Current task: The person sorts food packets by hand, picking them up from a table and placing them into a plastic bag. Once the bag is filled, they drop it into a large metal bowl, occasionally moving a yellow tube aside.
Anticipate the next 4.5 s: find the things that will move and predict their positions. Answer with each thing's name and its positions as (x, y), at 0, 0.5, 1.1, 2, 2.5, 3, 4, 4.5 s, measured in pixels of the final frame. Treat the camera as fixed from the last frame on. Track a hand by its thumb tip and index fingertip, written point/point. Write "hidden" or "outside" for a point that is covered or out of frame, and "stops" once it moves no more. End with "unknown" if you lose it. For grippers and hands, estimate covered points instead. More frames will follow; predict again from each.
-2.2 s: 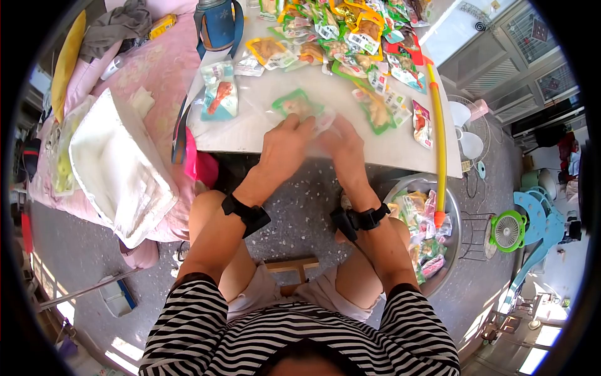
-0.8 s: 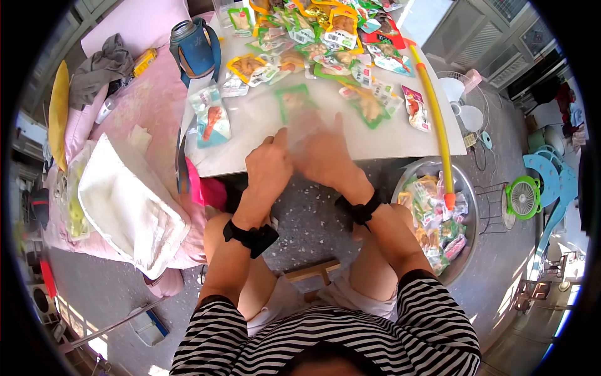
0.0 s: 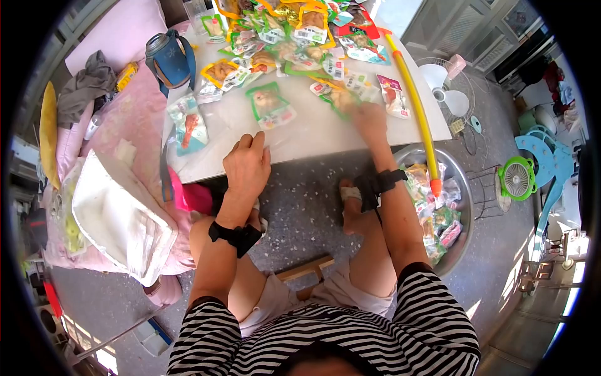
clear plastic bag: (270, 118) (269, 118) (272, 117) (262, 120) (256, 117) (250, 116) (262, 116) (259, 115)
green food packet: (347, 100) (352, 130) (368, 111) (288, 132) (258, 118) (244, 117) stops
right hand: (349, 106)/(357, 114) (377, 124)/(378, 123) (358, 127)/(376, 118) (294, 133)/(292, 138) (280, 129)/(276, 126) (281, 132)/(274, 132) (304, 84)/(309, 66) (314, 74)/(314, 66)

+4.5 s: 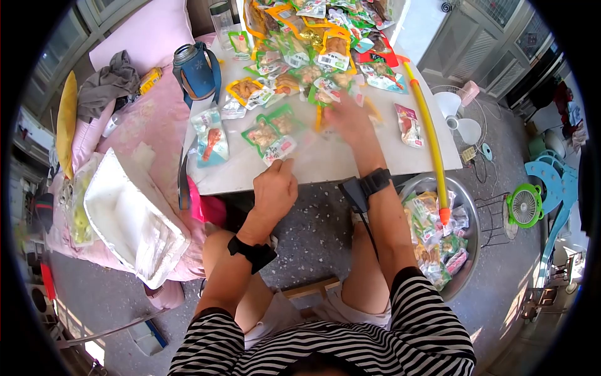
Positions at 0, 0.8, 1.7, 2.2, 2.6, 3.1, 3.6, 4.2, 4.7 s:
clear plastic bag: (282, 137) (289, 141) (283, 141) (273, 140) (276, 135) (280, 137) (295, 138) (326, 167) (463, 246)
green food packet: (329, 90) (377, 124) (335, 182) (285, 131) (285, 125) (287, 129) (287, 129) hidden hidden
left hand: (290, 177)/(291, 163) (291, 172)/(292, 161) (296, 167)/(293, 163) (290, 172)/(292, 153) (290, 168)/(292, 150) (305, 182)/(300, 151) (297, 170)/(304, 153) (314, 182)/(314, 166) (315, 183)/(316, 164)
right hand: (335, 101)/(336, 92) (393, 135)/(408, 130) (345, 172)/(342, 175) (309, 148)/(302, 146) (305, 147)/(299, 143) (335, 129)/(334, 139) (328, 125)/(327, 121) (335, 156)/(329, 173) (496, 222)/(484, 230)

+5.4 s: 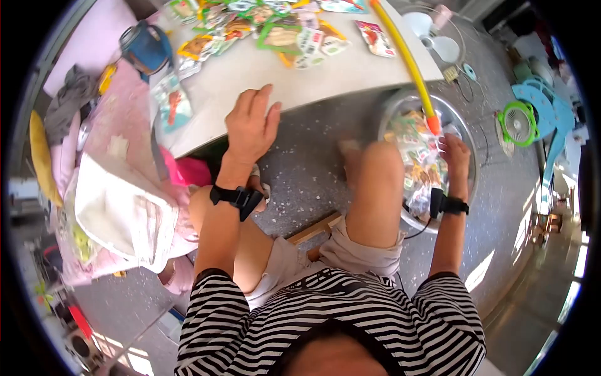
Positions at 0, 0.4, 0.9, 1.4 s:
light blue food packet in clear bag: (172, 103) (172, 103) (170, 100) (188, 98)
left hand: (276, 105)/(271, 88) (224, 95)/(212, 84) (197, 115)/(193, 115) (220, 98)/(217, 88)
right hand: (450, 135)/(445, 135) (313, 27)/(287, 39) (261, 80)/(261, 87) (246, 87)/(248, 90)

